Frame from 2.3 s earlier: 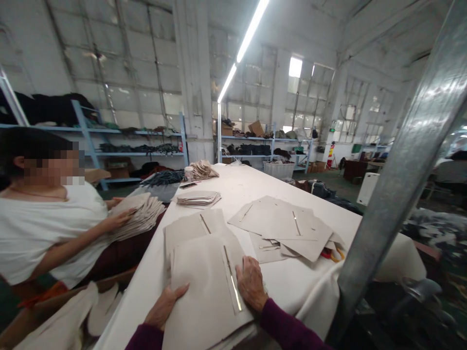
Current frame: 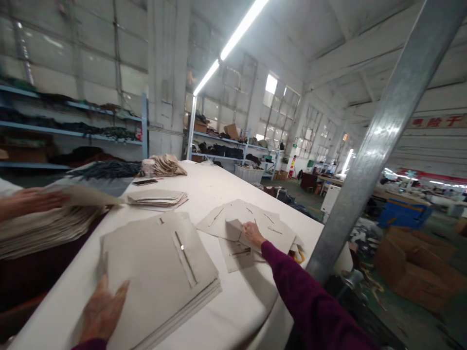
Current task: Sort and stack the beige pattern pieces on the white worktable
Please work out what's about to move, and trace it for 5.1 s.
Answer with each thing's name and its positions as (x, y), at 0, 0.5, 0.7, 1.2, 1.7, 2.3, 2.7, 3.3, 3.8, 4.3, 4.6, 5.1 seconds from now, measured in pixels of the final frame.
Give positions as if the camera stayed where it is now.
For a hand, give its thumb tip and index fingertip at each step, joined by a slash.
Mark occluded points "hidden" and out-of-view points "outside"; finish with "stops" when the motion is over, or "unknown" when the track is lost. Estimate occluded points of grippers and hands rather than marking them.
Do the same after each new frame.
beige panel with zipper: (242, 236) (156, 266) (152, 273) (172, 273) (176, 272) (173, 277) (172, 281) (175, 282) (178, 273) (175, 267) (173, 262) (179, 266)
left hand: (129, 274)/(120, 278) (121, 279)/(106, 275) (122, 281)/(107, 275) (122, 280)/(106, 274) (115, 276)/(107, 275) (118, 277)/(113, 274) (122, 276)/(116, 274) (120, 277)/(118, 273) (112, 280)/(115, 272) (108, 281)/(107, 275) (108, 280)/(110, 273) (107, 279)/(111, 274)
right hand: (238, 227)/(241, 227) (151, 286)/(147, 295) (142, 311)/(135, 311) (187, 236)/(192, 224) unknown

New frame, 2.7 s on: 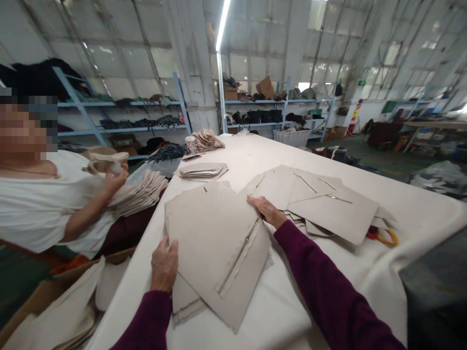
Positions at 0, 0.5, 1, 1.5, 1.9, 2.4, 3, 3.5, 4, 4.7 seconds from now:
beige panel with zipper: (219, 248) (222, 250) (224, 241) (220, 236) (217, 230) (223, 235) (230, 208) (220, 229) (220, 232) (219, 236)
left hand: (177, 239)/(174, 236) (174, 239)/(175, 235) (170, 241)/(173, 234) (167, 241)/(168, 235) (166, 241)/(169, 234) (165, 241)/(170, 235) (169, 239)/(171, 235) (170, 241)/(170, 235) (169, 240)/(170, 235) (186, 238)/(173, 234)
right hand: (248, 197)/(247, 207) (258, 207)/(259, 213) (258, 205)/(260, 207) (242, 216)/(238, 204) (242, 204)/(244, 203) (243, 202)/(241, 201) (256, 207)/(259, 214) (256, 203)/(257, 209) (254, 203)/(255, 208) (248, 204)/(250, 210)

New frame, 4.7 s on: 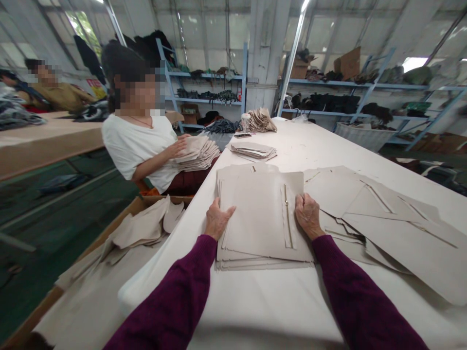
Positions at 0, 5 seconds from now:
beige panel with zipper: (263, 216) (261, 270)
beige panel with zipper: (330, 190) (324, 170)
right hand: (300, 197)/(300, 203) (337, 182)/(329, 183)

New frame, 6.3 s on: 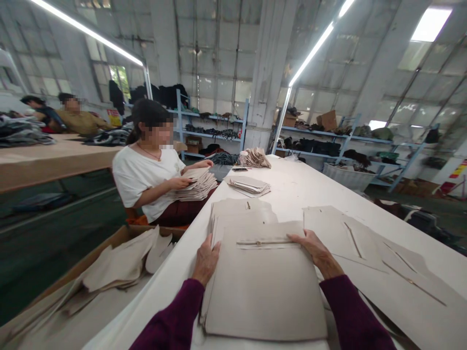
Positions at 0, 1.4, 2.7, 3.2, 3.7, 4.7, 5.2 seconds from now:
beige panel with zipper: (264, 277) (249, 239) (257, 251) (257, 242) (257, 234) (255, 230) (254, 231)
left hand: (218, 241)/(216, 235) (214, 239)/(217, 235) (215, 242)/(216, 239) (209, 241)/(212, 237) (225, 248)/(223, 254) (234, 268)/(235, 265) (234, 261)/(230, 264)
right hand: (288, 233)/(287, 233) (277, 252)/(274, 241) (294, 277)/(288, 284) unknown

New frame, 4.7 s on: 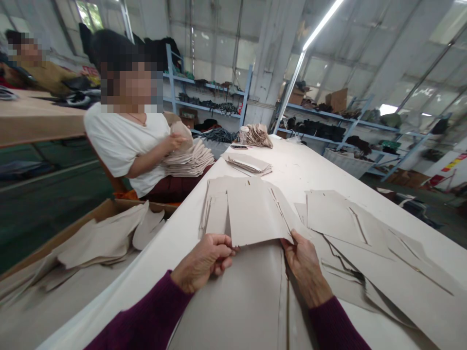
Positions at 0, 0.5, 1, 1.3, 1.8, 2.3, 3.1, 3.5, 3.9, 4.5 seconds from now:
left hand: (235, 254)/(235, 251) (235, 247)/(230, 249) (235, 244)/(228, 247) (234, 242)/(229, 247) (235, 246)/(227, 246) (232, 242)/(225, 240) stops

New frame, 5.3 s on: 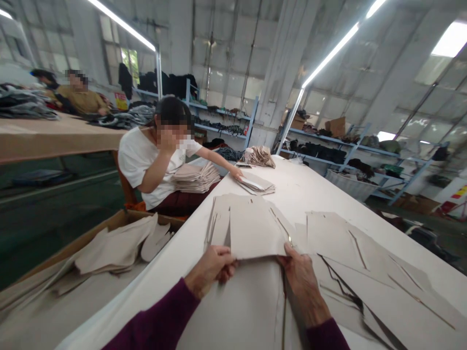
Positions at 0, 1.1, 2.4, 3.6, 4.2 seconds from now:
beige panel with zipper: (260, 228) (241, 297) (245, 298) (242, 259) (245, 256)
left hand: (238, 254)/(236, 259) (222, 248)/(228, 243) (220, 244)/(210, 243) (222, 233)/(215, 229) unknown
right hand: (284, 240)/(283, 242) outside (302, 334)/(301, 316) (278, 244)/(278, 236) (335, 261)/(332, 255)

